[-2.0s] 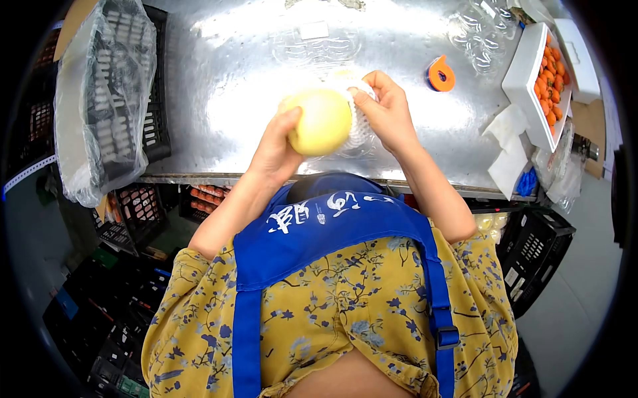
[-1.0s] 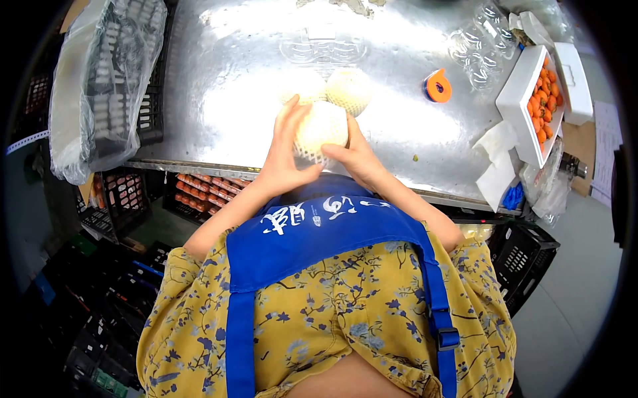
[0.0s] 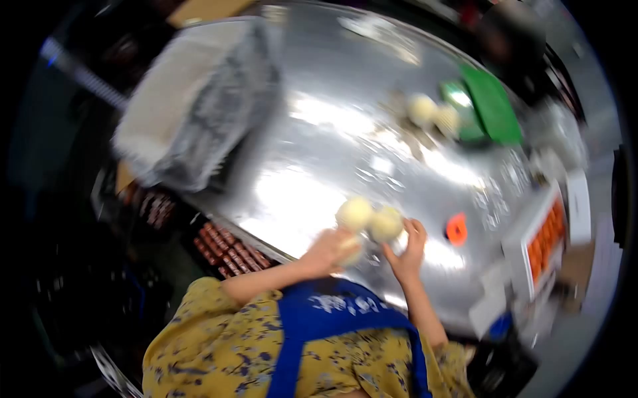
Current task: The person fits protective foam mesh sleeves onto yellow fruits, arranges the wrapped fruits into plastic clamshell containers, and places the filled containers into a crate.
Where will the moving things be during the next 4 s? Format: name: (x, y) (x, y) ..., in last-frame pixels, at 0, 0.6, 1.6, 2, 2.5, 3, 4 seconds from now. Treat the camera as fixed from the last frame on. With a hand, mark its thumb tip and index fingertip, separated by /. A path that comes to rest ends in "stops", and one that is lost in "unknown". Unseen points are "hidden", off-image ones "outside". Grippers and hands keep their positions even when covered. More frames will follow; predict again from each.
yellow apple: hidden hidden (166, 71) (275, 151) (329, 221) (341, 259) (340, 243)
white foam mesh sleeve: hidden hidden (168, 71) (279, 147) (334, 217) (374, 236) (369, 258)
left hand: (343, 271)/(361, 247) (157, 81)/(151, 71) (164, 66)/(176, 53) (274, 162)/(270, 119) (343, 228)/(331, 194) (310, 249)/(355, 234) (308, 211)/(350, 216)
right hand: (388, 244)/(405, 222) (374, 224)/(382, 199) (362, 196)/(371, 174) (288, 172)/(302, 133) (347, 223)/(346, 217) (385, 213)/(378, 214) (345, 270)/(369, 249)

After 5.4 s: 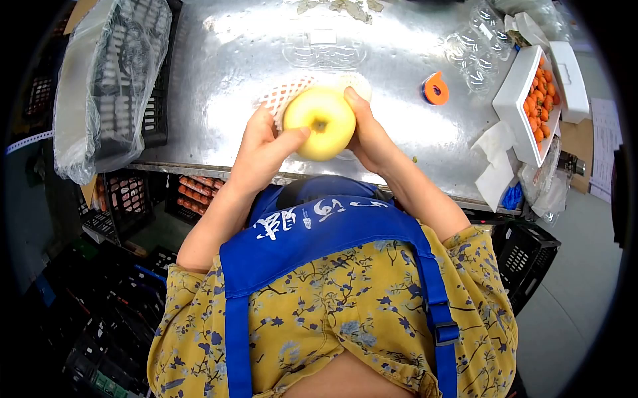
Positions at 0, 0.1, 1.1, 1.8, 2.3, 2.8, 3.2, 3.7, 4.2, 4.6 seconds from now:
yellow apple: (319, 122) (316, 126) (302, 118) (309, 132) (284, 141) (295, 129) (307, 130) (357, 142) (348, 137) (348, 136)
white foam mesh sleeve: (284, 100) (284, 102) (305, 162) (280, 110) (325, 140) (304, 115) (310, 124) (357, 142) (348, 137) (348, 136)
left hand: (306, 129)/(312, 95) (307, 132)/(313, 99) (262, 99)/(305, 94) (301, 138)/(311, 105) (233, 128)/(296, 110) (309, 131)/(280, 100) (311, 135)/(284, 106) (311, 158)/(314, 123) stops
right hand: (345, 88)/(310, 101) (338, 93)/(315, 107) (303, 145)/(309, 80) (333, 102)/(319, 114) (315, 111)/(291, 121) (325, 128)/(329, 118) (305, 161)/(325, 92) (365, 156)/(362, 122) (349, 142)/(339, 121) (348, 159)/(349, 124)

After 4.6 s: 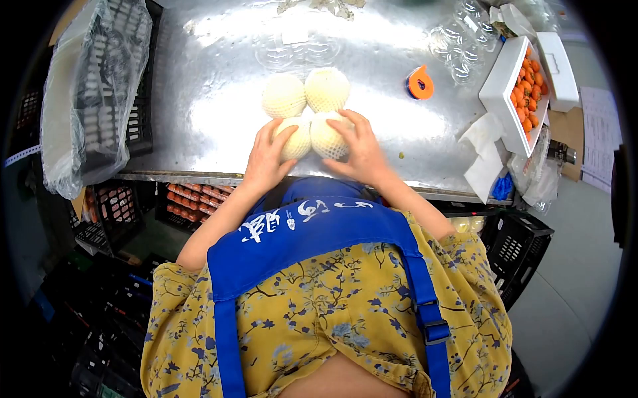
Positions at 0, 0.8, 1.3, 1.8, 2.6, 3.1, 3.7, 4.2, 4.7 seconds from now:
yellow apple: (293, 138) (284, 131) (284, 131) (284, 131) (284, 131) (285, 132) (284, 118) (281, 122) (281, 122)
white foam mesh sleeve: (293, 138) (284, 131) (284, 131) (284, 131) (284, 131) (285, 132) (284, 118) (281, 122) (281, 122)
yellow apple: (331, 135) (328, 131) (326, 130) (327, 129) (327, 129) (326, 121) (319, 104) stops
white foam mesh sleeve: (331, 135) (328, 131) (326, 130) (327, 129) (327, 129) (326, 121) (319, 104) stops
yellow apple in foam mesh: (283, 96) (283, 96) (282, 88) (280, 89) (280, 89) (272, 90) (263, 80) stops
yellow apple in foam mesh: (327, 91) (327, 91) (327, 91) (327, 91) (327, 91) (314, 80) (303, 65) stops
clear plastic clamshell container: (304, 98) (304, 98) (304, 98) (304, 98) (305, 108) (299, 107) (291, 93) stops
left hand: (293, 161)/(295, 128) (250, 49)/(251, 54) (281, 76)/(253, 70) (245, 34)/(257, 44) (282, 135)/(281, 85) (293, 144)/(288, 118) (302, 136)/(310, 91) stops
right hand: (332, 159)/(331, 123) (325, 155)/(337, 115) (320, 149)/(324, 115) (332, 112)/(345, 82) (360, 116)/(368, 102) (362, 113)/(343, 124) (341, 113)/(336, 121) (342, 112)/(335, 119) (331, 129)/(323, 133)

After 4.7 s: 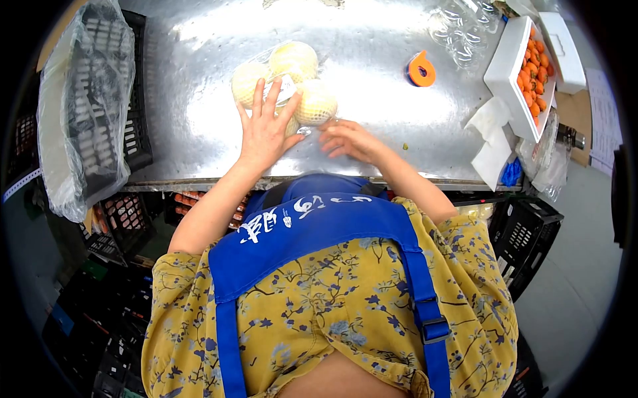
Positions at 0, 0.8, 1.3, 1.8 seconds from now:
left hand: (297, 138)/(301, 95) (286, 126)/(268, 87) (247, 113)/(248, 121) (249, 111)/(249, 119)
right hand: (328, 127)/(321, 131) (300, 150)/(302, 156) (278, 139)/(259, 98) (277, 141)/(260, 99)

